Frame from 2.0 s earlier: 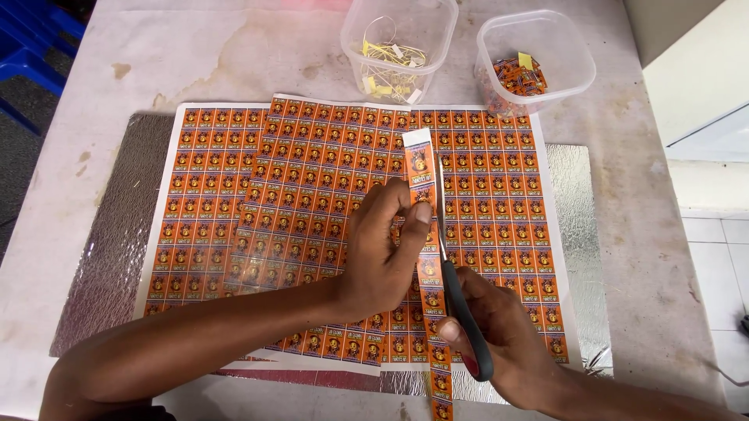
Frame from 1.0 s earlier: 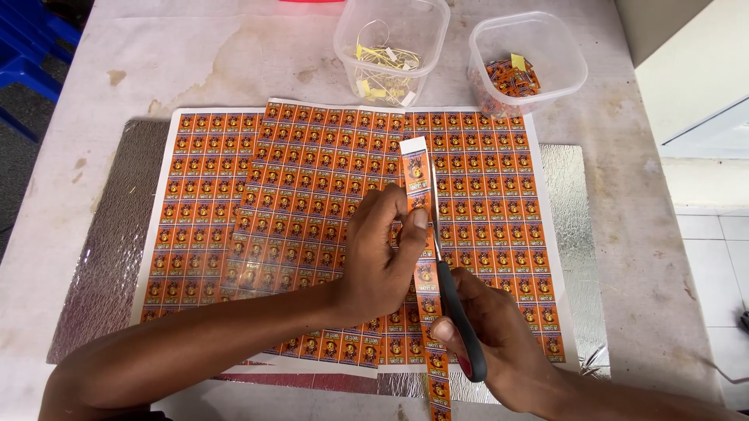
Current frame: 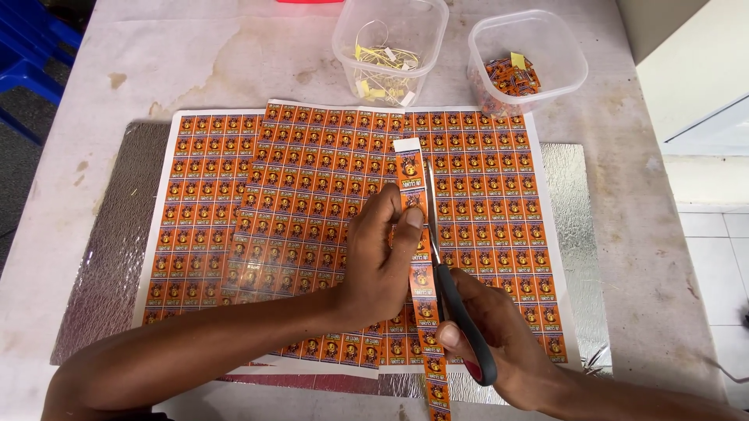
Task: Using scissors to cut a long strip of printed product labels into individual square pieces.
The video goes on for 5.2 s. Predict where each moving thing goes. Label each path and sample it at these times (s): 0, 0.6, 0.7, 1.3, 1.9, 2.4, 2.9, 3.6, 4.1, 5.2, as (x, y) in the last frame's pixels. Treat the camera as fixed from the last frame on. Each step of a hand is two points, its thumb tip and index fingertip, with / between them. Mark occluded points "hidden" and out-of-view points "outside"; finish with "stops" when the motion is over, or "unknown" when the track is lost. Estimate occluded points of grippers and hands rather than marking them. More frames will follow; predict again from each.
left hand: (414, 212)/(397, 241) (418, 217)/(405, 235) (418, 215)/(405, 237) (416, 217)/(408, 238) (418, 215)/(406, 237) (416, 215)/(408, 237) (414, 214)/(403, 238) (406, 200)/(393, 226) (414, 209)/(410, 236) (411, 209)/(407, 234)
right hand: (440, 324)/(451, 326) (436, 320)/(455, 325) (435, 323)/(451, 324) (436, 324)/(454, 327) (435, 322)/(446, 321) (431, 320)/(454, 325) (430, 318)/(452, 325) (424, 323)/(447, 323) (433, 327)/(440, 321) (427, 323)/(431, 315)

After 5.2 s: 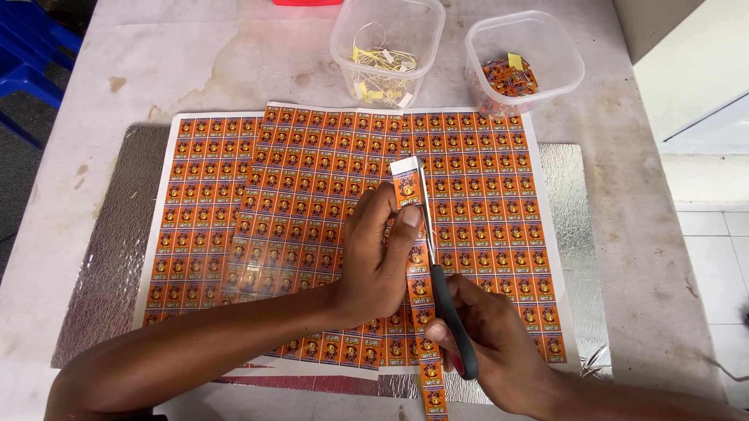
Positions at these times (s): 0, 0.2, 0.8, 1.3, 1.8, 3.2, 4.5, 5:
long strip of orange printed labels: (419, 288) (419, 288) (425, 296) (425, 296) (425, 296) (425, 304) stops
right hand: (426, 324)/(429, 316) (426, 325)/(439, 326) (430, 324)/(449, 323) (432, 324)/(450, 325) (428, 322)/(452, 328) (429, 323)/(443, 325) stops

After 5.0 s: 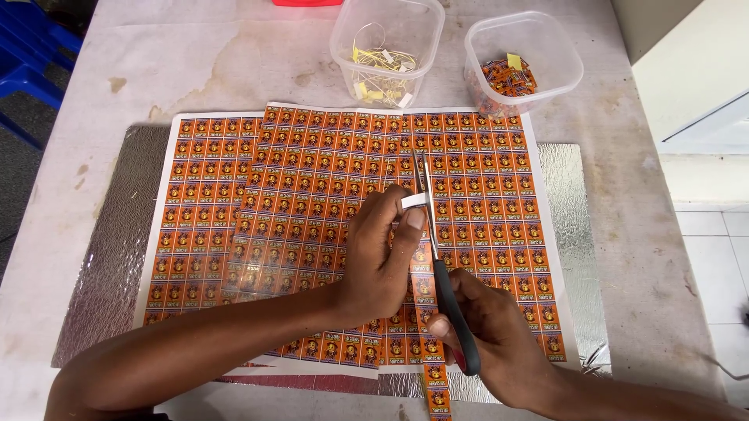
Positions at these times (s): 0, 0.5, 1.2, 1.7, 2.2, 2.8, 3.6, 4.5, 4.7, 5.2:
black-handled scissors: (439, 263) (449, 236) (476, 214) (522, 210) (499, 334) (452, 297) (448, 309) stops
long strip of orange printed labels: (426, 304) (423, 297) (306, 271) (321, 290) (411, 251) (381, 250) (375, 272) stops
left hand: (415, 214)/(417, 227) (423, 196)/(411, 221) (437, 165)/(442, 182) (412, 200)/(423, 203) (415, 260)/(407, 270) (401, 254)/(391, 268) (405, 266)/(398, 279) (409, 268)/(402, 281) stops
right hand: (428, 319)/(446, 322) (441, 299)/(446, 285) (468, 267)/(462, 269) (505, 271)/(478, 241) (506, 399)/(506, 387) (459, 357)/(453, 341) (458, 369)/(449, 351) (459, 367)/(448, 347) (460, 366)/(450, 349) (459, 366)/(456, 352)

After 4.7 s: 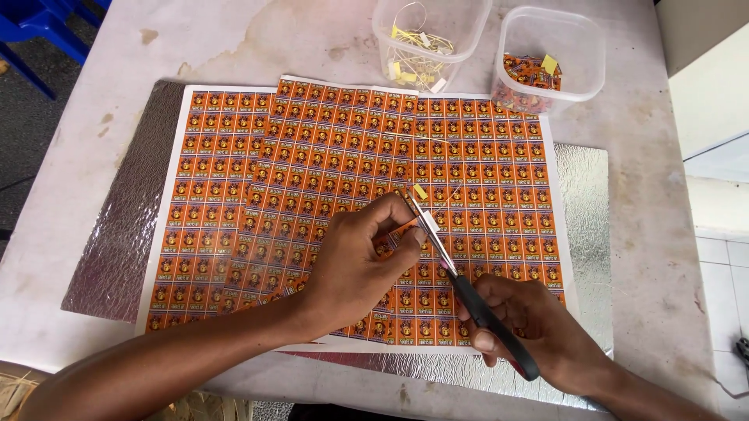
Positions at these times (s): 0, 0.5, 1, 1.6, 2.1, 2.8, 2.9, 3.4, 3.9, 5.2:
black-handled scissors: (461, 280) (460, 278) (460, 276) (459, 275) (458, 275) (536, 206) (568, 193) (513, 142) (539, 150) (532, 159)
long strip of orange printed labels: (391, 239) (391, 237) (391, 236) (390, 234) (390, 235) (389, 169) (402, 178) (452, 207) (433, 224) (441, 230)
left hand: (423, 234)/(418, 243) (425, 234)/(417, 243) (423, 232)/(416, 245) (422, 231)/(415, 244) (422, 229)/(412, 244) (388, 177)/(386, 189) (401, 184)/(397, 196) (435, 210)/(441, 213) (420, 240)/(423, 242) (426, 240)/(432, 245)
right hand: (470, 335)/(457, 322) (468, 335)/(463, 325) (467, 333)/(467, 327) (465, 332)/(473, 330) (463, 333)/(474, 329) (543, 255)/(558, 222) (537, 256)/(552, 220) (465, 213)/(486, 193) (480, 218)/(500, 200) (478, 227)/(497, 208)

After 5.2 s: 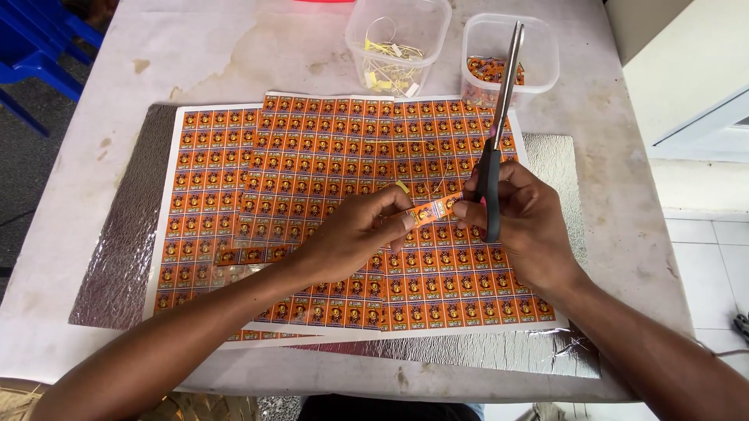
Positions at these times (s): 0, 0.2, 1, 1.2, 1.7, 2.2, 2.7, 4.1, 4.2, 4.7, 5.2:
black-handled scissors: (495, 143) (495, 143) (465, 168) (452, 206) (432, 213) (428, 215) stops
long strip of orange printed labels: (421, 215) (420, 219) (378, 163) (357, 149) (354, 170) (354, 178) stops
left hand: (408, 225)/(415, 229) (408, 231)/(416, 236) (373, 182)/(379, 187) (361, 160)/(358, 176) (372, 169)/(365, 185) (374, 175)/(364, 192) (368, 178)/(368, 186) stops
right hand: (454, 209)/(470, 191) (455, 208)/(469, 190) (465, 219)/(466, 218) (465, 260)/(475, 252) (446, 265)/(452, 255) (443, 267)/(444, 253) (438, 264)/(439, 259) stops

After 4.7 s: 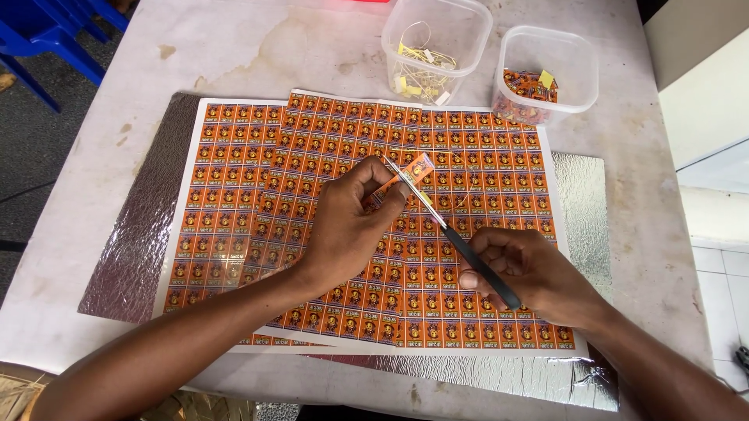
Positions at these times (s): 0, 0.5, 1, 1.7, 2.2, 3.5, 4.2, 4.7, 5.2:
black-handled scissors: (449, 232) (449, 231) (451, 233) (450, 232) (451, 234) (450, 233) (451, 233) (465, 223) (451, 232)
long strip of orange printed labels: (386, 189) (384, 189) (388, 192) (390, 194) (394, 203) (395, 205) (397, 209) (390, 181) (384, 194)
left hand: (399, 187)/(398, 199) (400, 187)/(399, 200) (405, 192)/(404, 207) (406, 193)/(406, 207) (412, 200)/(412, 214) (417, 203)/(415, 216) (422, 207)/(420, 219) (402, 185)/(394, 201) (410, 191)/(398, 206)
right hand: (463, 282)/(461, 280) (463, 283)/(463, 281) (462, 283)/(462, 281) (462, 281)/(461, 280) (462, 282)/(463, 281) (461, 284)/(460, 283) (462, 285)/(462, 282) (476, 278)/(479, 267) (464, 290)/(468, 278)

